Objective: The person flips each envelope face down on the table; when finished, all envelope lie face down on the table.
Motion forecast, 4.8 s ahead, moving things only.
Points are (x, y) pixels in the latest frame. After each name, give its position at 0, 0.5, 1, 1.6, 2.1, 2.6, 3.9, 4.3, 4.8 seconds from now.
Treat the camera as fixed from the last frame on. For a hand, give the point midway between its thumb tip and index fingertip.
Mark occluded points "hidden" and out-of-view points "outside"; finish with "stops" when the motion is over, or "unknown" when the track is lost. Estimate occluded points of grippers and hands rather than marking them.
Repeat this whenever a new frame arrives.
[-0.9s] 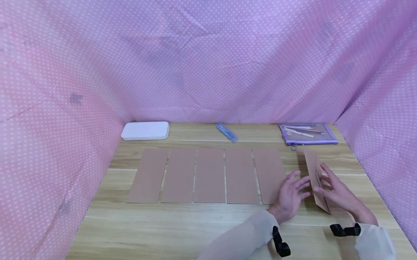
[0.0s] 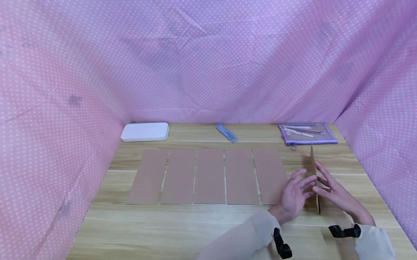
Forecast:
left hand: (304, 174) (308, 174) (307, 181) (304, 188) (304, 189) (305, 190) (302, 188) (305, 191) (305, 191)
right hand: (317, 175) (319, 175) (324, 174) (329, 176) (329, 179) (331, 181) (333, 182) (330, 181) (329, 179)

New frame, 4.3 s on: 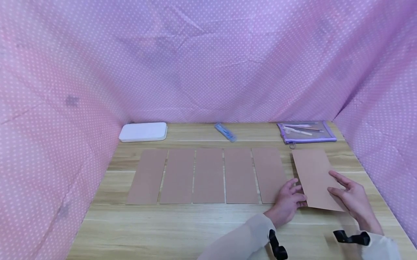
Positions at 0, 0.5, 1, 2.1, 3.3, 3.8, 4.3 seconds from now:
brown paper envelope: (317, 178) (315, 176) (311, 175) (310, 175) (304, 175) stops
left hand: (304, 190) (304, 190) (299, 187) (300, 195) (304, 196) (303, 196) (295, 190)
right hand: (329, 179) (328, 177) (328, 179) (330, 193) (327, 190) (326, 189) (324, 183)

